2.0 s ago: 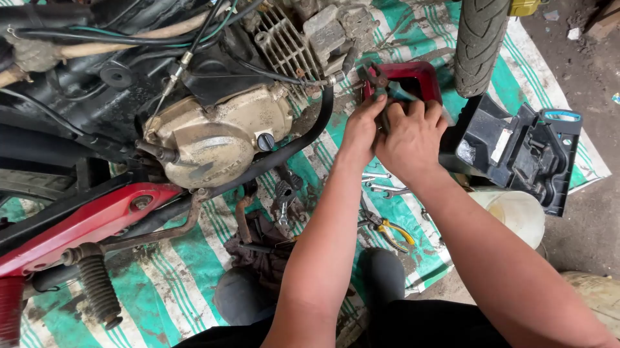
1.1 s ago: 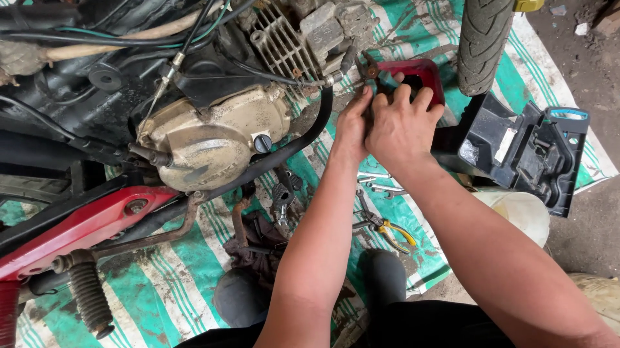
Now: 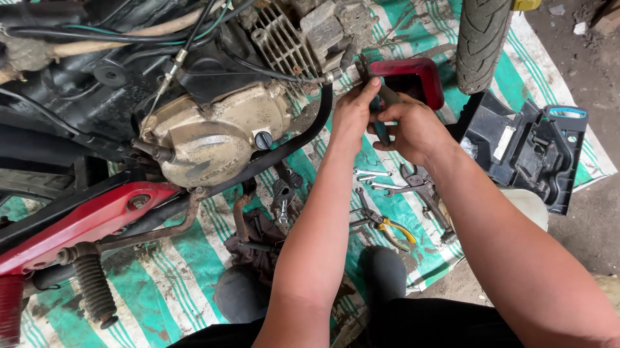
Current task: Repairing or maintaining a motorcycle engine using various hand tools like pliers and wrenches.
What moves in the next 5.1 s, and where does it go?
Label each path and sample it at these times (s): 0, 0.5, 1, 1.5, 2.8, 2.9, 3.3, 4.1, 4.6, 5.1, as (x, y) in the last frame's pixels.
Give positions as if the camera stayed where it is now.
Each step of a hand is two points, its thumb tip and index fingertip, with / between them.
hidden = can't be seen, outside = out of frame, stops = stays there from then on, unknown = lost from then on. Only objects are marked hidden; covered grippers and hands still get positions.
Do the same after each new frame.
teal-handled pliers: (376, 94) (376, 92) (374, 92) (377, 93) (417, 109) (426, 117) (441, 180) (392, 176) (391, 146) (367, 105)
left hand: (382, 81)/(379, 91) (379, 79)/(374, 84) (378, 76)/(374, 80) (381, 79)/(376, 85) (396, 114)/(400, 131) (393, 157)/(407, 143) (311, 287)/(285, 248) (258, 296)/(253, 257) (271, 284)/(263, 248) (269, 285)/(262, 249)
right hand: (379, 117)/(378, 103) (375, 116)/(376, 96) (370, 113)/(379, 90) (377, 117)/(377, 97) (416, 133)/(423, 131) (427, 136)/(432, 135) (460, 211)/(461, 199) (396, 192)/(405, 184) (383, 156)/(388, 158) (378, 128)/(382, 113)

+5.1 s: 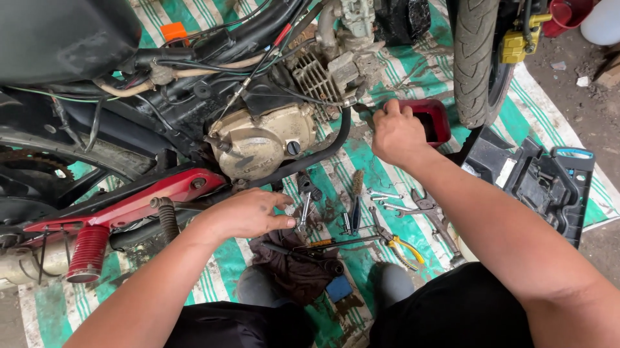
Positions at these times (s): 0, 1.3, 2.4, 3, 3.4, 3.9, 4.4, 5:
teal-handled pliers: (373, 116) (397, 132) (392, 110) (390, 115) (396, 109) (382, 112) stops
left hand: (290, 221)/(287, 206) (295, 217)/(295, 200) (325, 214)/(323, 200) (326, 216)/(324, 204) (322, 203)/(323, 194) (324, 188)/(323, 181) (322, 191)/(320, 183) (320, 191)/(318, 183)
right hand: (381, 132)/(385, 122) (398, 140)/(408, 132) (391, 123)/(403, 126) (386, 130)/(400, 132) (393, 120)/(401, 129) (380, 120)/(386, 127) stops

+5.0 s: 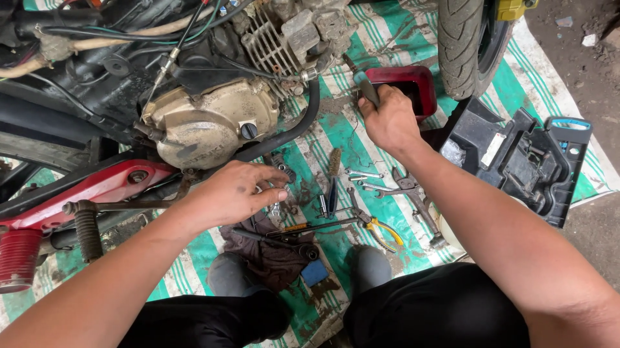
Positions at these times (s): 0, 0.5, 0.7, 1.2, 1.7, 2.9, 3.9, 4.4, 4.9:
teal-handled pliers: (365, 85) (367, 84) (370, 88) (374, 88) (368, 89) (397, 126) (359, 125) stops
left hand: (280, 191)/(281, 179) (293, 193)/(295, 182) (310, 185)/(310, 183) (332, 82)/(345, 90) (320, 68)/(336, 75) outside/(280, 303) (311, 231)/(307, 224) (309, 108)/(320, 113) (299, 75)/(303, 78)
right hand: (362, 98)/(372, 106) (364, 90)/(364, 102) (369, 91)/(372, 103) (371, 108)/(384, 110) (368, 109)/(377, 102) (403, 121)/(409, 135) (357, 132)/(368, 138) (359, 125)/(369, 132) (361, 129)/(370, 136)

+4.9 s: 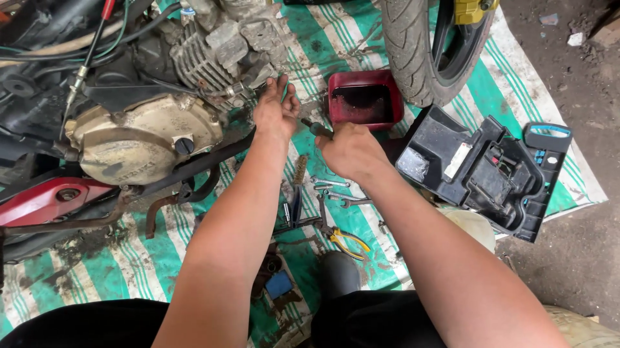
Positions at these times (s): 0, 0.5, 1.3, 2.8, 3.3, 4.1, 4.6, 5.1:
teal-handled pliers: (323, 132) (321, 135) (326, 151) (292, 137) stops
left hand: (268, 78)/(274, 81) (262, 79)/(281, 66) (294, 227)/(293, 217) (166, 304)/(185, 274) (178, 291)/(193, 267) (163, 311)/(182, 275) (158, 310)/(175, 277) (156, 310)/(170, 281)
right hand: (321, 140)/(335, 146) (317, 143)/(336, 149) (320, 163)/(345, 161) (287, 147)/(307, 149) (288, 147)/(306, 148) (295, 151)/(316, 150) (291, 152)/(313, 149) (290, 152)/(314, 150)

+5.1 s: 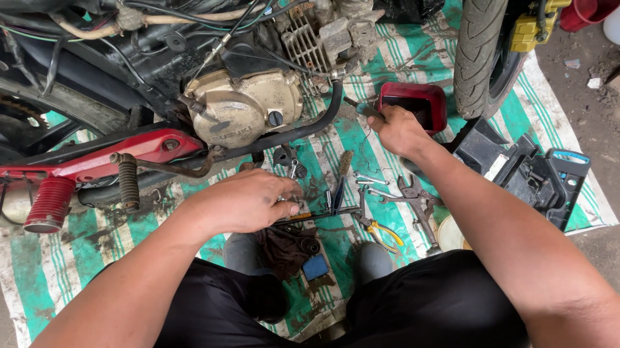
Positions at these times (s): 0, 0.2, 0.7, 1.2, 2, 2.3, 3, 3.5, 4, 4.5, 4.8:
teal-handled pliers: (368, 111) (369, 111) (368, 111) (368, 109) (366, 106) (367, 107) (388, 181) (403, 199) (368, 196) (359, 191) (358, 192)
left hand: (297, 207)/(292, 197) (298, 207)/(292, 198) (297, 210)/(290, 198) (295, 217)/(287, 198) (294, 215)/(287, 199) (294, 215)/(286, 198) (292, 228)/(288, 205) (276, 243)/(280, 211) (267, 227)/(265, 203) (260, 216)/(263, 190) (189, 146)/(195, 125)
right hand: (368, 120)/(380, 124) (368, 120)/(380, 125) (368, 119)/(380, 124) (370, 119)/(379, 123) (366, 117)/(376, 121) (366, 119)/(376, 122) (393, 177)/(410, 183) (402, 200)/(423, 207) (376, 200)/(386, 204) (365, 186)/(379, 180) (389, 176)/(394, 167)

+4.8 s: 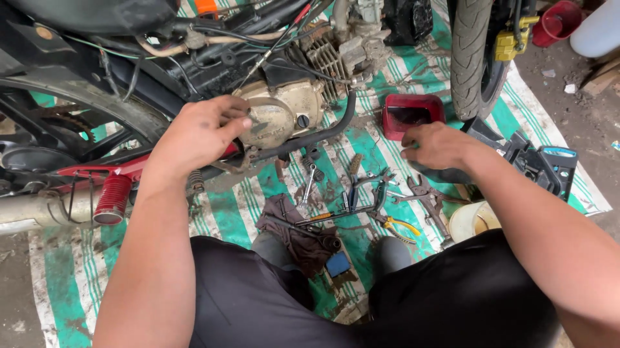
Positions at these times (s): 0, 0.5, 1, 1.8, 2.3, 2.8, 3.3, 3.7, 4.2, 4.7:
left hand: (246, 123)/(246, 109) (270, 154)/(269, 138) (75, 163)/(68, 155) (71, 205)/(95, 216) (66, 204)/(82, 207) (76, 206)/(86, 204) (79, 213)/(85, 207) (112, 199)/(119, 197) (118, 196)/(124, 203) (121, 197)/(129, 202)
right hand: (406, 154)/(408, 148) (515, 325)/(480, 332) (368, 251)/(360, 249) (369, 244)/(368, 233) (365, 245)/(364, 235) (365, 250)/(364, 238) (364, 247)/(361, 235) (364, 248)/(364, 235) stops

